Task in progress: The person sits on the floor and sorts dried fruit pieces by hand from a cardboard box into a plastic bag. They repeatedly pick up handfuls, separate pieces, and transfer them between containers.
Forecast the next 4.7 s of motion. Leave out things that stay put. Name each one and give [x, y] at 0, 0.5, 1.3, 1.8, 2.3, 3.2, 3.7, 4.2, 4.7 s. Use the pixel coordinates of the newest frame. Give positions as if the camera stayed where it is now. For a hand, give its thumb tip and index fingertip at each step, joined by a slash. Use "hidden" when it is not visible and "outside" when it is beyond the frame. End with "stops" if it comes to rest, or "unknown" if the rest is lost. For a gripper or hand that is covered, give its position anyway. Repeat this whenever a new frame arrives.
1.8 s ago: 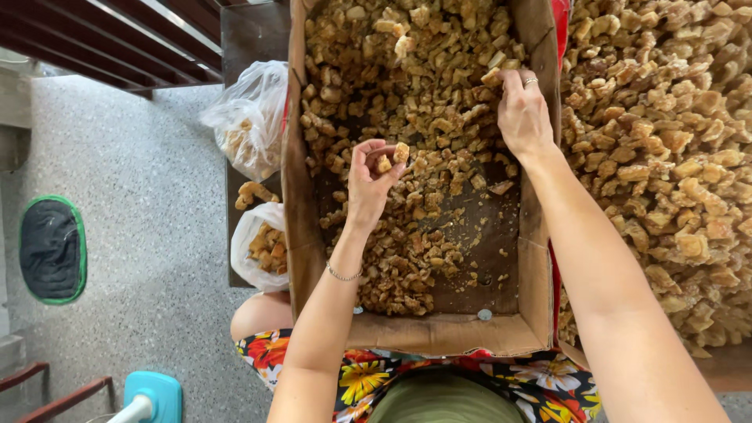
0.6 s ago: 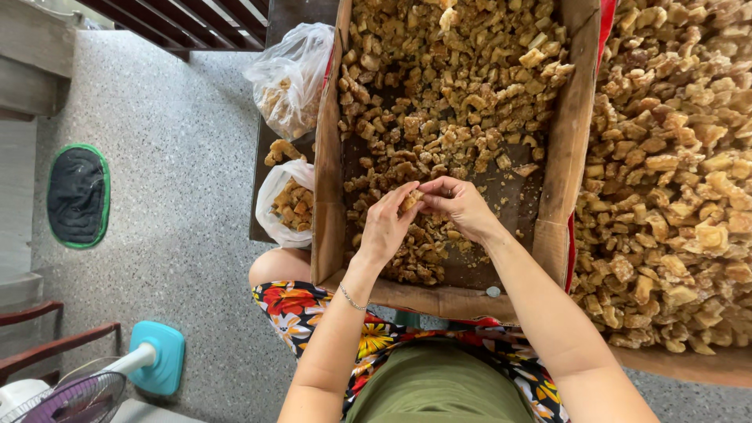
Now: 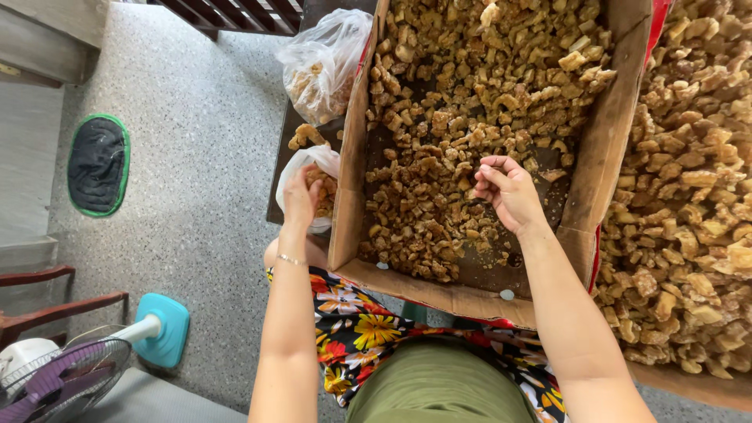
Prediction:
cardboard box with red trim: [484, 141] [484, 141] [484, 141] [484, 141] [484, 141] [484, 141] [484, 141] [484, 141] [489, 107]
loose heap of dried fruit pieces: [476, 108] [476, 108] [476, 108] [481, 104] [459, 148] [468, 158] [464, 162] [459, 171] [461, 159]
left hand: [320, 180]/[313, 165] [329, 196]/[336, 187] [406, 47]/[398, 26] outside [470, 163]/[468, 133] outside [477, 56]/[480, 55] [476, 62]/[475, 65] outside
right hand: [487, 167]/[485, 162] [489, 166]/[487, 161] [542, 80]/[553, 58] [537, 42]/[561, 18] [492, 172]/[493, 146] outside [539, 53]/outside [535, 54]/outside outside

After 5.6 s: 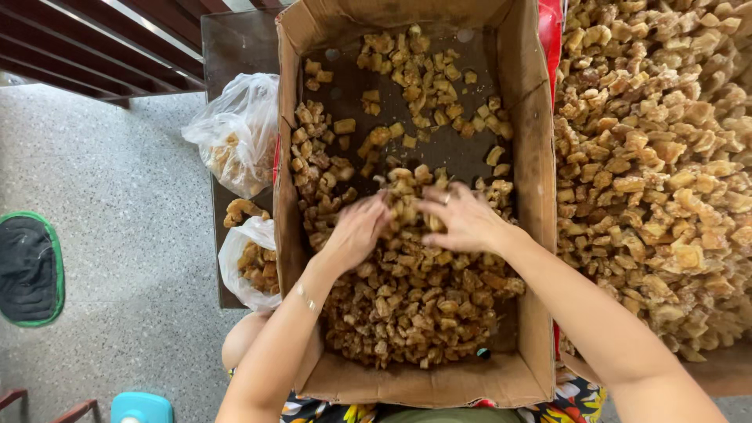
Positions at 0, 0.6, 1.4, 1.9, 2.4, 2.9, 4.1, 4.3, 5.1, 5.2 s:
cardboard box with red trim: [415, 197] [420, 176] [423, 169] [423, 187] [425, 185] [418, 198] [423, 187] [431, 189] [415, 203] [418, 212]
loose heap of dried fruit pieces: [411, 258] [405, 254] [407, 254] [408, 248] [413, 259] [407, 263] [410, 259] [408, 262] [407, 278] [416, 283]
small yellow dried fruit piece: [313, 98] [304, 157] [302, 153] [302, 152] [304, 149] [303, 153] [304, 143] [304, 145] [297, 164] [322, 225]
left hand: [391, 210]/[386, 210] [301, 159]/[299, 151] [297, 156]/[300, 153] [296, 154]/[300, 148] [300, 151]/[301, 153] [300, 154]/[300, 157] [301, 146]/[303, 148] [299, 146]/[302, 149] [300, 172]/[295, 159] [323, 235]/[321, 228]
right hand: [419, 244]/[412, 205] [380, 65]/[390, 34] [305, 105]/[312, 80] [335, 304]/[327, 286] [428, 92]/[439, 60] [447, 250]/[460, 230] [358, 284]/[356, 277] [335, 134]/[333, 116] [396, 325]/[384, 306] [416, 251]/[407, 238]

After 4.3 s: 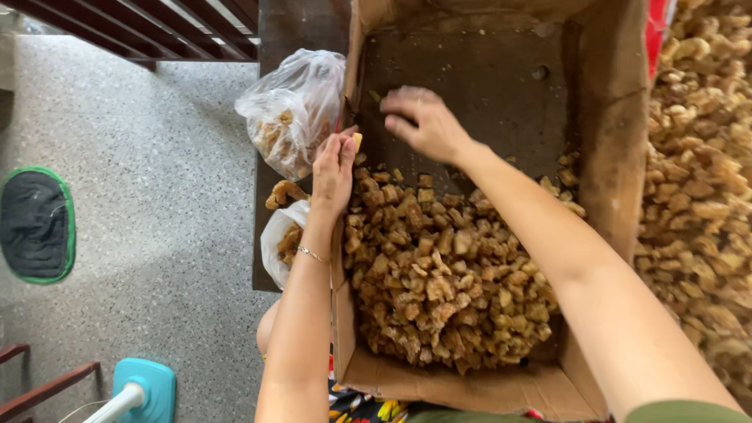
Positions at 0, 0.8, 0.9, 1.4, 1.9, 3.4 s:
cardboard box with red trim: [482, 197] [468, 212] [475, 223] [476, 213] [482, 201] [485, 195]
loose heap of dried fruit pieces: [452, 270] [454, 288] [464, 295] [455, 293] [463, 262] [465, 245]
small yellow dried fruit piece: [356, 139] [354, 161] [377, 228] [440, 376] [446, 346] [280, 285]
left hand: [352, 139]/[352, 143] [357, 170]/[353, 155] [377, 238]/[375, 231] [440, 383]/[431, 377] [446, 351]/[438, 345] [277, 292]/[274, 286]
right hand: [390, 131]/[388, 111] [442, 337]/[426, 313] [469, 263]/[458, 247] [477, 273]/[480, 233] [452, 339]/[449, 285] [517, 239]/[527, 217]

